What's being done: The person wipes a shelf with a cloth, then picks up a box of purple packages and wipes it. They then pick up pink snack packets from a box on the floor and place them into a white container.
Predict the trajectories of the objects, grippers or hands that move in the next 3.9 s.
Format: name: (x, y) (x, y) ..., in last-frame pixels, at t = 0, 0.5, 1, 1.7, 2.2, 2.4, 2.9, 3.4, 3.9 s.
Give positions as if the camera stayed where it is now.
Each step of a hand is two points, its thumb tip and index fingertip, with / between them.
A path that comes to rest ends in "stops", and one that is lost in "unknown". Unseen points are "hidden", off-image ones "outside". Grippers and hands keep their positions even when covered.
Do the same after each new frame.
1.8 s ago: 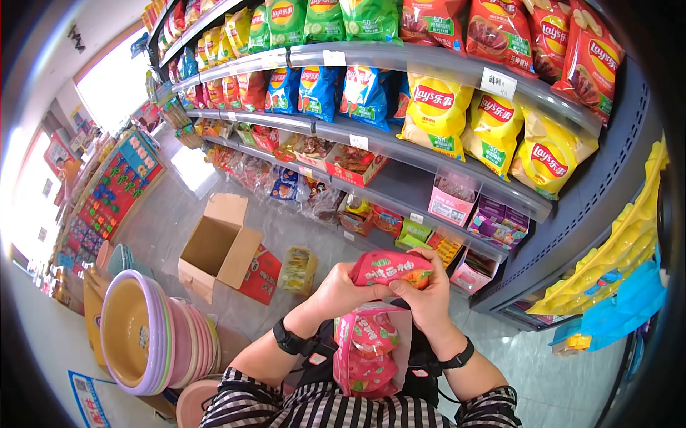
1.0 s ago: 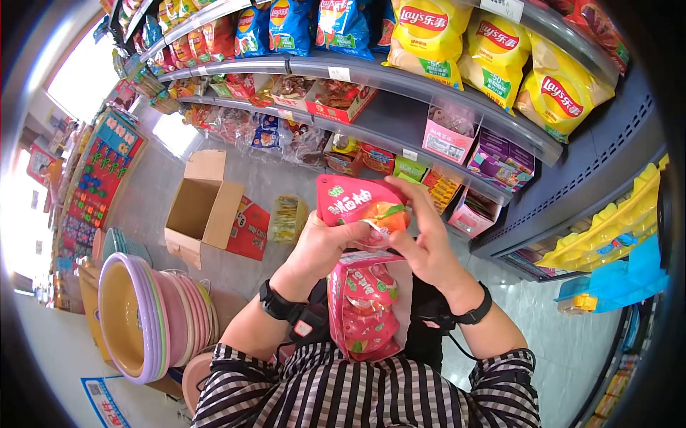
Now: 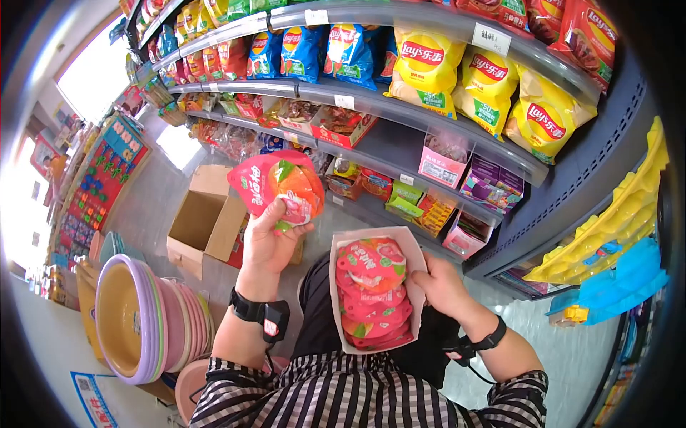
bunch of pink grapefruit candy pouches: (279, 188) (318, 137) (316, 124) (251, 164) (262, 184) (271, 186) (287, 191) (297, 196) (307, 185)
white and pink display box of pouches: (377, 290) (384, 224) (386, 190) (351, 268) (338, 295) (339, 287) (348, 281) (331, 274) (332, 267)
left hand: (275, 201)/(284, 184) (315, 141)/(320, 133) (314, 126)/(316, 123) (253, 172)/(256, 164) (262, 189)/(267, 181) (272, 192)/(276, 185) (288, 197)/(291, 188) (300, 203)/(300, 193) (313, 193)/(312, 186)
right hand: (416, 276)/(410, 262) (419, 220)/(410, 212) (417, 194)/(411, 190) (395, 251)/(383, 231) (382, 286)/(378, 268) (382, 279)/(378, 263) (387, 280)/(385, 255) (376, 262)/(371, 235) (375, 255)/(371, 229)

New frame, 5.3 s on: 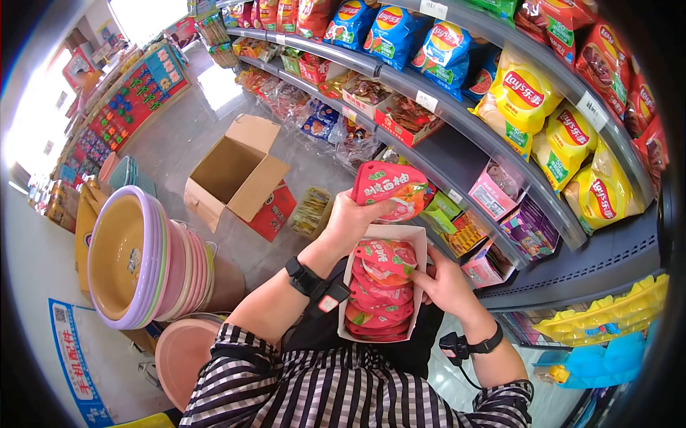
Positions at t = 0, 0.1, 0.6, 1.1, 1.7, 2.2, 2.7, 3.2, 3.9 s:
bunch of pink grapefruit candy pouches: (392, 190) (383, 188) (367, 191) (371, 185) (375, 186) (391, 192) (410, 217) (411, 221) (404, 229)
white and pink display box of pouches: (383, 284) (384, 287) (371, 309) stops
pink grapefruit candy pouch: hidden hidden (380, 264) (479, 213) (404, 202) (417, 215) (416, 225) (414, 227) (402, 234)
left hand: (392, 204)/(392, 191) (388, 203)/(388, 190) (373, 205)/(372, 191) (374, 198)/(373, 188) (393, 209)/(408, 203) (388, 216)/(403, 210) (417, 248)/(420, 217) (413, 245)/(413, 223) (405, 250)/(401, 214)
right hand: (418, 275)/(421, 250) (415, 276)/(425, 246) (401, 274)/(398, 257) (479, 212)/(484, 196) (415, 211)/(448, 163) (430, 228)/(436, 173) (428, 244)/(428, 181) (417, 242)/(426, 206) (416, 229)/(419, 209)

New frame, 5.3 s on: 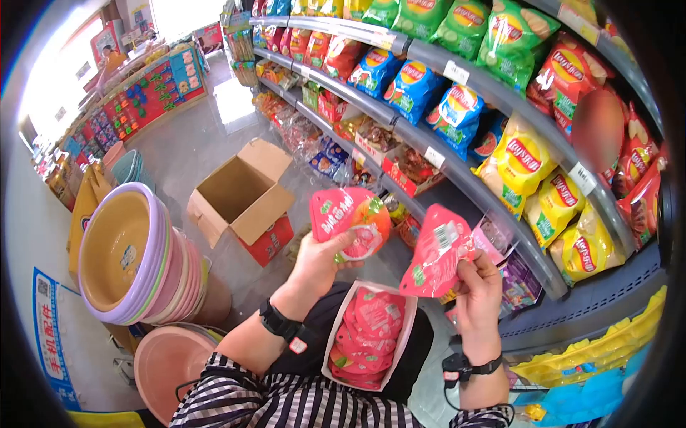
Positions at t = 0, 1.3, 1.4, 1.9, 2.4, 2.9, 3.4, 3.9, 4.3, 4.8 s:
bunch of pink grapefruit candy pouches: (349, 223) (381, 251) (383, 253) (398, 252) (387, 241) (383, 227) (390, 228) (386, 235) (391, 241) (410, 261)
pink grapefruit candy pouch: (437, 255) (407, 264) (411, 268) (408, 273) (416, 260) (417, 254) (399, 260) (407, 257) (401, 255) (416, 268)
left hand: (351, 232)/(351, 221) (401, 276)/(402, 260) (402, 282)/(405, 264) (410, 288)/(410, 267) (384, 249)/(399, 254) (371, 234)/(392, 237) (388, 247)/(405, 243) (374, 238)/(395, 245) (391, 263)/(398, 253) (404, 289)/(410, 267)
right hand: (463, 262)/(460, 256) (431, 266)/(439, 257) (430, 270)/(434, 256) (424, 271)/(430, 264) (451, 259)/(447, 255) (446, 263)/(445, 264) (415, 288)/(409, 268) (425, 278)/(421, 252) (421, 285)/(417, 254) (420, 282)/(434, 251)

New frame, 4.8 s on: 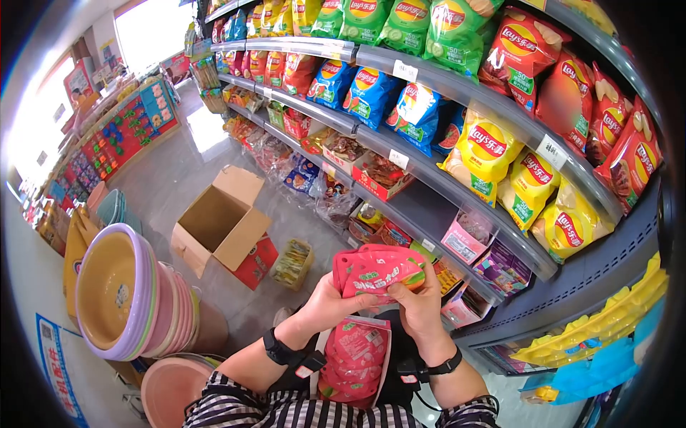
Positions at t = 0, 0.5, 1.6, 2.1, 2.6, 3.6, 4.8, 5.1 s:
bunch of pink grapefruit candy pouches: (377, 267) (390, 281) (384, 275) (397, 281) (397, 283) (398, 275) (344, 277) (324, 262)
pink grapefruit candy pouch: (384, 274) (391, 285) (386, 281) (400, 286) (399, 287) (400, 278) (344, 281) (323, 265)
left hand: (375, 297)/(378, 273) (389, 311)/(382, 259) (395, 304)/(393, 277) (392, 285)/(380, 264) (389, 277)/(377, 253) (402, 301)/(375, 244) (335, 294)/(357, 272) (316, 278)/(330, 257)
right hand: (388, 288)/(401, 255) (389, 306)/(403, 257) (391, 304)/(420, 249) (408, 291)/(408, 267) (395, 300)/(403, 272) (414, 277)/(407, 262) (409, 300)/(419, 264) (346, 363)/(332, 354)

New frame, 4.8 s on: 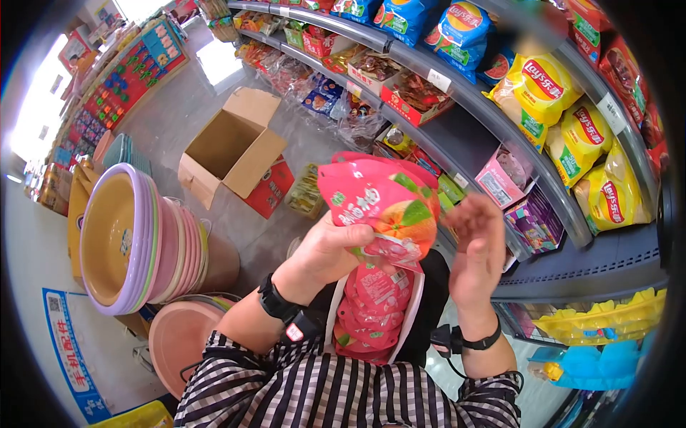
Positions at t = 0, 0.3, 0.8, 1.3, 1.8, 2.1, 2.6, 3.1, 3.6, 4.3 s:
bunch of pink grapefruit candy pouches: (381, 205) (355, 186) (354, 185) (354, 179) (366, 179) (371, 186) (391, 203) (410, 205) (415, 203) (369, 200)
pink grapefruit candy pouch: (381, 211) (353, 189) (354, 188) (355, 182) hidden hidden hidden hidden hidden hidden
pink grapefruit candy pouch: hidden hidden (365, 284) (368, 298) (405, 195) (408, 203) (407, 218) (416, 211) (418, 209) (370, 205)
left hand: (370, 228)/(396, 200) (344, 205)/(362, 180) (346, 198)/(361, 178) (352, 191)/(362, 170) (378, 205)/(398, 199) (380, 205)/(399, 201) (373, 191)/(405, 203) (406, 228)/(415, 206) (421, 249)/(419, 206) (377, 228)/(384, 192)
right hand: (463, 244)/(473, 200) (369, 310)/(353, 299) (363, 301)/(354, 288) (366, 304)/(363, 281) (446, 184)/(448, 168) (450, 184)/(450, 169) (429, 200)/(424, 179) (435, 192)/(464, 144) (426, 226)/(445, 186) (423, 299)/(467, 258)

